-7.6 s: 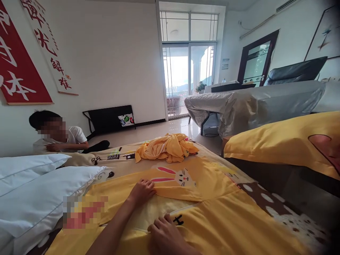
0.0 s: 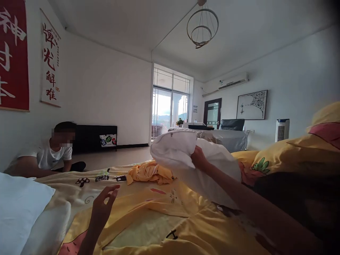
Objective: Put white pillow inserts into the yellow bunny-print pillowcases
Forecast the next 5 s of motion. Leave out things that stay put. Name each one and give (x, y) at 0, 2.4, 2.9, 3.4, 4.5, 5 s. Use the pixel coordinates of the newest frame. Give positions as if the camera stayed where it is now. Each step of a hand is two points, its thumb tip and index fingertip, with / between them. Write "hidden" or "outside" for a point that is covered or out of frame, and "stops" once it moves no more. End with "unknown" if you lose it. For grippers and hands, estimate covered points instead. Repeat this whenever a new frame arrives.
yellow bunny-print pillowcase: (157, 223) (157, 223) outside outside outside outside
white pillow insert: hidden (179, 204) (187, 152) (190, 197) (174, 204) (172, 201)

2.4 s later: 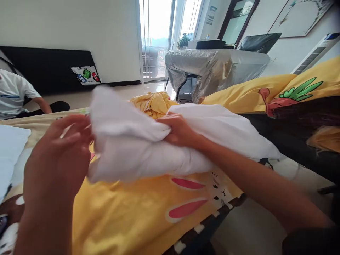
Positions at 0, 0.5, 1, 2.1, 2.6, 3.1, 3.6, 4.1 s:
yellow bunny-print pillowcase: (143, 205) (146, 190) (151, 184) (116, 190) (109, 193) (100, 195) (121, 195) (145, 191)
white pillow insert: (178, 142) (226, 25) (190, 131) (169, 139) (167, 136) (173, 134) (179, 133) (183, 132)
right hand: (160, 133)/(160, 136) (230, 31)/(267, 42) (147, 142)/(147, 141) (143, 152)/(132, 148) (138, 158)/(132, 158) unknown

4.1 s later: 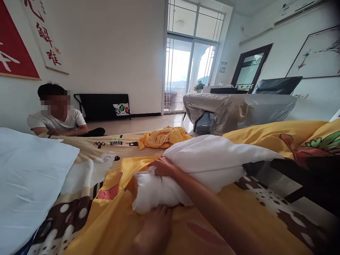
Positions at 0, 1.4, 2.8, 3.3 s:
yellow bunny-print pillowcase: (159, 227) (142, 226) (132, 235) (136, 241)
white pillow insert: (199, 169) (220, 181) (212, 186) (212, 187)
left hand: (167, 224)/(173, 214) (147, 198)/(143, 201) (157, 209)/(146, 225) (132, 193)/(135, 185)
right hand: (157, 171)/(148, 167) (168, 209)/(149, 193) outside/(166, 239) (153, 182)/(145, 171)

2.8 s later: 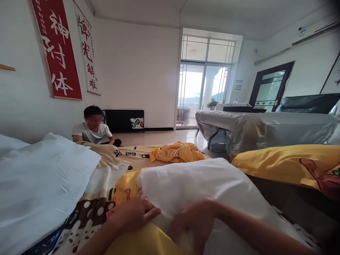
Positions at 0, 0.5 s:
yellow bunny-print pillowcase: (141, 230) (142, 241)
white pillow insert: (212, 198) (218, 205)
left hand: (163, 212)/(152, 227) (142, 197)/(145, 191)
right hand: (179, 254)/(169, 241) (161, 191)/(154, 180)

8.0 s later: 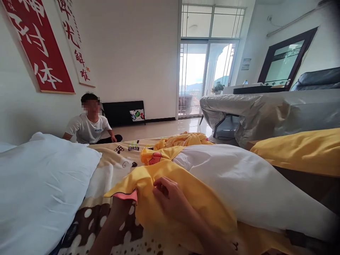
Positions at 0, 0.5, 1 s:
right hand: (156, 189)/(155, 189) (144, 200)/(142, 185) (144, 200)/(139, 198)

